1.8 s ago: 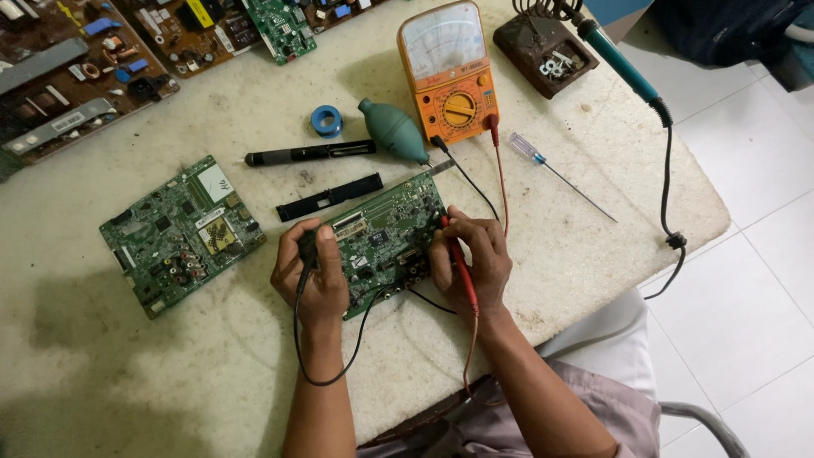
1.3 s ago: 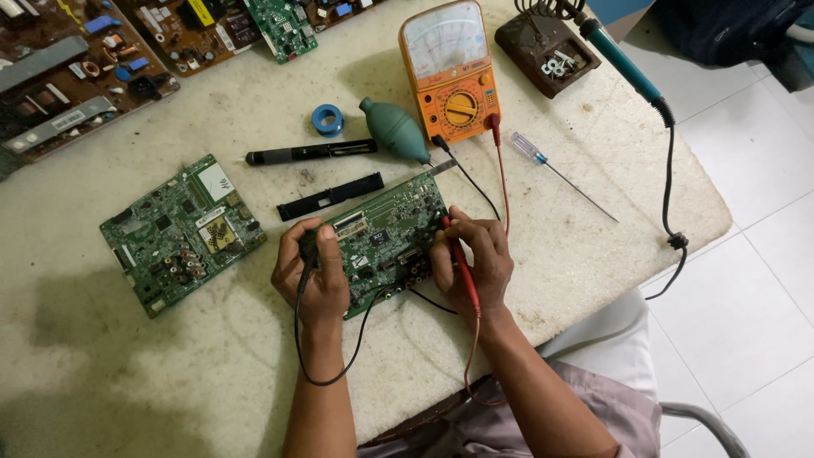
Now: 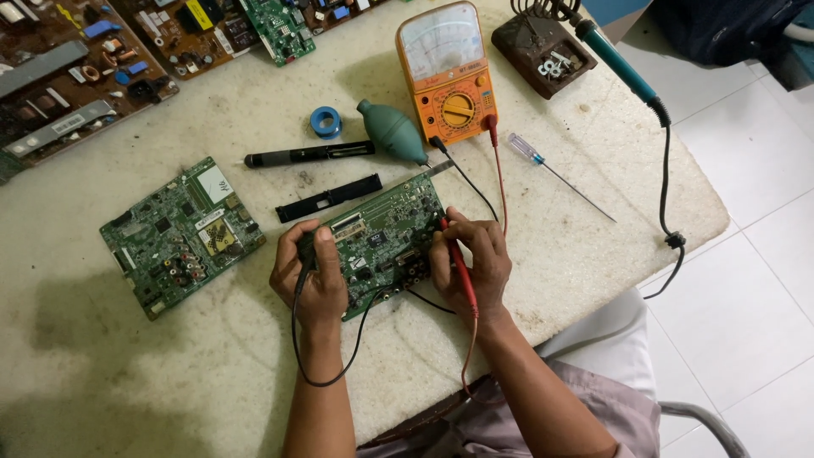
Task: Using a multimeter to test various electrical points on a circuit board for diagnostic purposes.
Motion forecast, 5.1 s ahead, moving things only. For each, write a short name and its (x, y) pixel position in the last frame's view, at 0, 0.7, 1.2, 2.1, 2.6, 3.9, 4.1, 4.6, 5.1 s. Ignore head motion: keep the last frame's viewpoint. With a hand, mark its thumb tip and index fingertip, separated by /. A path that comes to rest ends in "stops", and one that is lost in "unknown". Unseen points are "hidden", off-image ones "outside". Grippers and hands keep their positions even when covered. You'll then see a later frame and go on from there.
red multimeter probe: (460, 265) (510, 246) (515, 230) (506, 226) (504, 227) (485, 264) stops
right hand: (439, 234)/(446, 237) (485, 209)/(498, 206) (472, 214)/(483, 213) (465, 213)/(473, 213) (464, 214)/(472, 214) (454, 233)/(458, 240) stops

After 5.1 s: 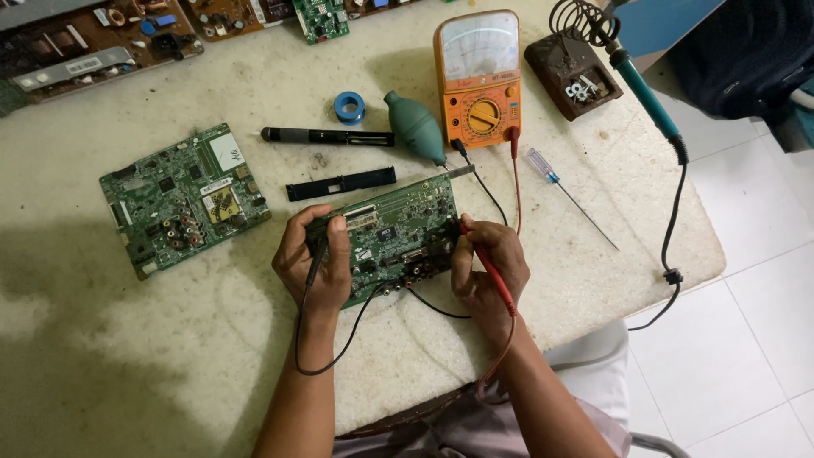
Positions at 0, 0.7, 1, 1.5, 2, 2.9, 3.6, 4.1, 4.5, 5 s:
red multimeter probe: (492, 270) (509, 271) (473, 297) (464, 293) (466, 288) stops
right hand: (467, 235)/(470, 240) (483, 234)/(488, 238) (461, 261)/(466, 268) (450, 261)/(456, 266) (456, 256)/(459, 259) stops

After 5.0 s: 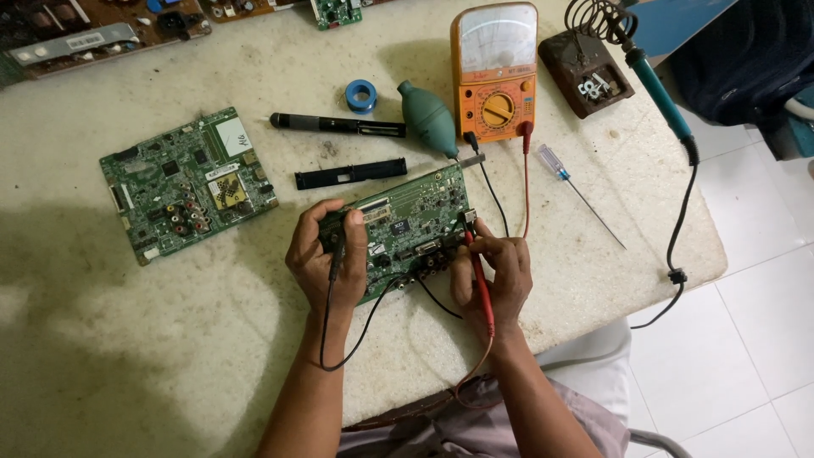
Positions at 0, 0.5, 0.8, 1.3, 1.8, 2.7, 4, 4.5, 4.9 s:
green circuit board with metal strip: (402, 230) (402, 230) (402, 230) (401, 230) (401, 230) (401, 230) (408, 227) (402, 204) (397, 192)
red multimeter probe: (481, 279) (481, 278) (479, 277) (480, 280) (480, 280) (479, 279) (497, 287) (501, 283) (506, 252)
black multimeter probe: (337, 252) (337, 252) (338, 250) (337, 251) (337, 250) (337, 249) (336, 222) (326, 198) (324, 190)
left hand: (356, 215)/(344, 204) (356, 216)/(344, 204) (356, 216)/(344, 204) (356, 214)/(344, 204) (356, 215)/(344, 204) (357, 213)/(345, 203) (361, 194)/(353, 184) (356, 167)/(348, 158) (350, 161)/(340, 152)
right hand: (466, 248)/(471, 252) (466, 249)/(471, 253) (465, 249)/(471, 252) (465, 250)/(472, 252) (466, 248)/(471, 252) (465, 249)/(470, 253) (465, 257)/(477, 257) (466, 250)/(477, 252) (472, 217)/(485, 222)

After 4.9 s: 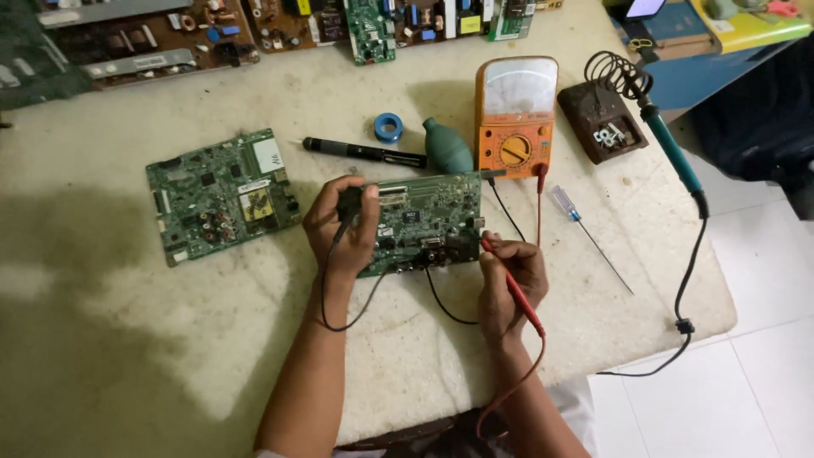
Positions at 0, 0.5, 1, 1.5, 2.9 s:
red multimeter probe: (515, 288) (526, 295) (531, 302) (509, 298) (507, 295)
right hand: (484, 251)/(497, 257) (496, 262)/(510, 267) (501, 269)/(514, 273) (485, 268)/(494, 269) (481, 268)/(489, 267)

